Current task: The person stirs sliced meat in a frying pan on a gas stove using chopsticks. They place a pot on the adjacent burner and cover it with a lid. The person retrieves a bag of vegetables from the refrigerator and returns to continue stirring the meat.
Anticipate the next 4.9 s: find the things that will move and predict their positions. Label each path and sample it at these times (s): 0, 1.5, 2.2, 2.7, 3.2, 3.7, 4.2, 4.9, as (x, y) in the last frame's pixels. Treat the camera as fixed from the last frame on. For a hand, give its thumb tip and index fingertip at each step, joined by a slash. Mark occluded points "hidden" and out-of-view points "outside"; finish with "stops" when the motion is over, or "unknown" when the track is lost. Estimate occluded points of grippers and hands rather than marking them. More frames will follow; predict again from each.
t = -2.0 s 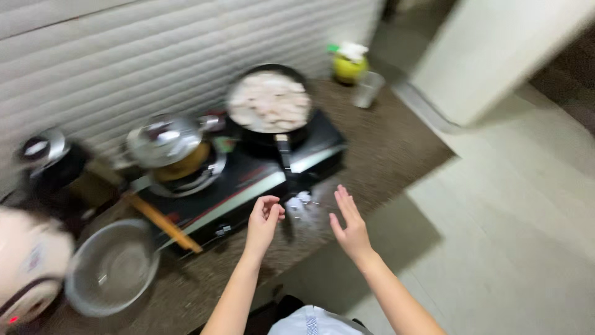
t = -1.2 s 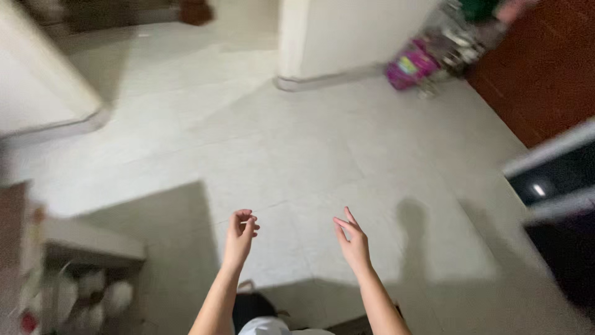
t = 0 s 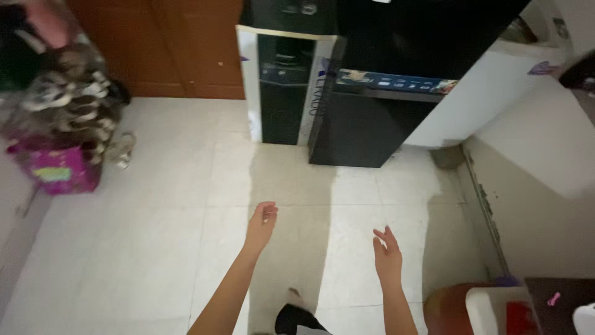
pink plastic bag of green vegetables: hidden hidden (388, 90) (388, 90) (388, 90) (388, 90) (424, 73) (453, 87)
lower refrigerator door with shelves: (364, 130) (446, 149) (453, 145) (517, 109) stops
left hand: (274, 214)/(274, 206) (413, 205)/(418, 203) (390, 172)/(389, 174) (376, 145)/(376, 144) (382, 125)/(378, 123) (385, 117)/(381, 102) (388, 114)/(382, 114) (419, 129)/(418, 129)
right hand: (375, 240)/(374, 231) (418, 181)/(430, 176) (480, 166)/(505, 165) (471, 123)/(480, 117) (438, 131)/(443, 126) (437, 149)/(439, 147) (436, 149)/(438, 148) (428, 144)/(445, 140)

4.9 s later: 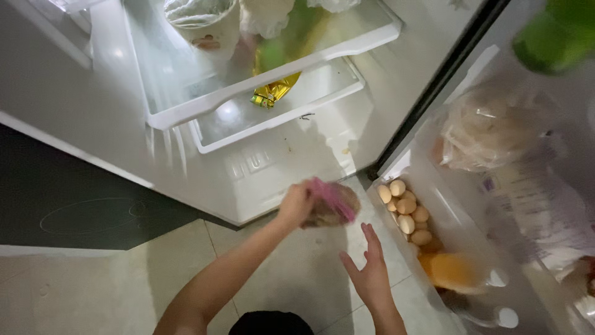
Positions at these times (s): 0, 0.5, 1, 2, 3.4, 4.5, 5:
pink plastic bag of green vegetables: (329, 204) (359, 290) (365, 291) outside outside outside outside
lower refrigerator door with shelves: (511, 181) (511, 181) (511, 181) (405, 167) hidden hidden hidden
left hand: (313, 194)/(312, 192) (372, 259)/(370, 255) (409, 258)/(426, 250) (422, 266)/(444, 242) outside outside outside
right hand: (342, 253)/(367, 223) (360, 258)/(370, 253) (382, 257)/(388, 249) outside outside outside outside

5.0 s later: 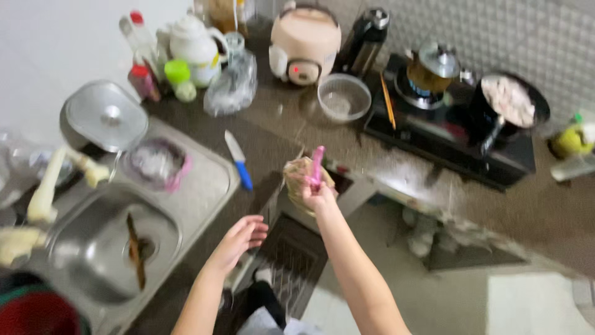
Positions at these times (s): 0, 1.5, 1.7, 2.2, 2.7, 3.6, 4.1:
wooden chopsticks: (388, 100) (413, 92) (477, 89) (586, 86) outside outside outside
pink plastic bag of green vegetables: (307, 181) (265, 123) stops
black frying pan with sliced meat: (510, 101) (510, 101) (510, 101) (510, 101) (510, 101) (535, 108) (537, 106)
black stove knob: hidden (534, 138) (534, 138) (534, 138) (502, 169) stops
left hand: (254, 224)/(263, 220) (402, 124)/(407, 129) (449, 124)/(453, 133) (466, 170)/(462, 179) (487, 184)/(478, 189) (502, 155)/(495, 161) (506, 154)/(499, 159)
right hand: (319, 174)/(313, 169) (484, 139)/(479, 133) (478, 126)/(485, 106) (555, 120)/(559, 115) outside (590, 127)/(583, 126) (594, 123)/(586, 121)

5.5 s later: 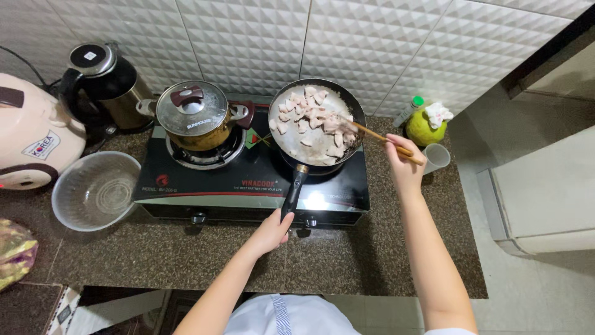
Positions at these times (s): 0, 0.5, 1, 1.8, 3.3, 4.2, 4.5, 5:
wooden chopsticks: (379, 138) (361, 155) (352, 121) (353, 148) (356, 149) (354, 139) (336, 134) (351, 147)
right hand: (387, 145)/(388, 137) (366, 153)/(361, 150) (356, 123)/(354, 118) (358, 149)/(354, 144) (368, 144)/(366, 144) (356, 139)/(351, 138) (338, 137)/(335, 133) (357, 147)/(352, 145)

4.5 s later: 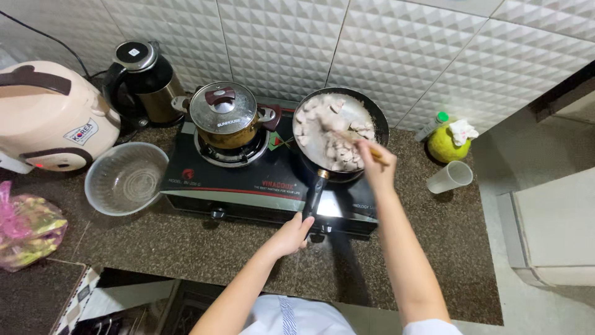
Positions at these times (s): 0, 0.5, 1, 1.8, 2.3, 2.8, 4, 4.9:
wooden chopsticks: (361, 145) (375, 160) (407, 166) (402, 183) (343, 154) (377, 132) (393, 174) (374, 153)
left hand: (312, 220)/(307, 226) (313, 221)/(308, 227) (298, 221)/(313, 235) (321, 229)/(331, 234) (306, 204)/(316, 214) (318, 220)/(316, 214) stops
right hand: (362, 148)/(359, 144) (382, 160)/(377, 158) (409, 170)/(406, 163) (407, 191)/(407, 184) (350, 156)/(347, 151) (381, 135)/(377, 130) (388, 164)/(379, 163) (381, 154)/(376, 149)

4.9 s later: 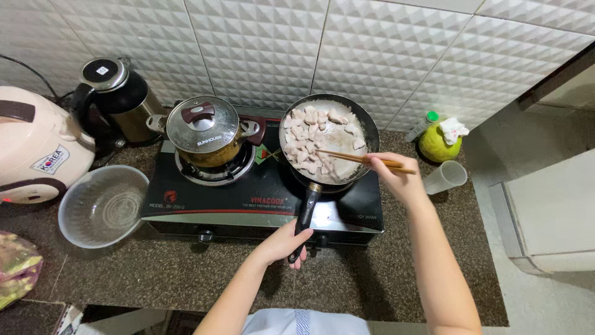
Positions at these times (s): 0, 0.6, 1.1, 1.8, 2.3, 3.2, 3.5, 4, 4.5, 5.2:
wooden chopsticks: (366, 161) (388, 148) (339, 170) (362, 160) (384, 148) (357, 128) (368, 145) (362, 164) (377, 152) (363, 183)
right hand: (373, 162)/(368, 157) (392, 155)/(390, 148) (345, 167)/(340, 166) (370, 160)/(363, 157) (383, 154)/(380, 146) (359, 132)/(355, 130) (373, 140)/(368, 141) (369, 163)/(363, 163) (383, 158)/(379, 153) (366, 190)/(362, 184)

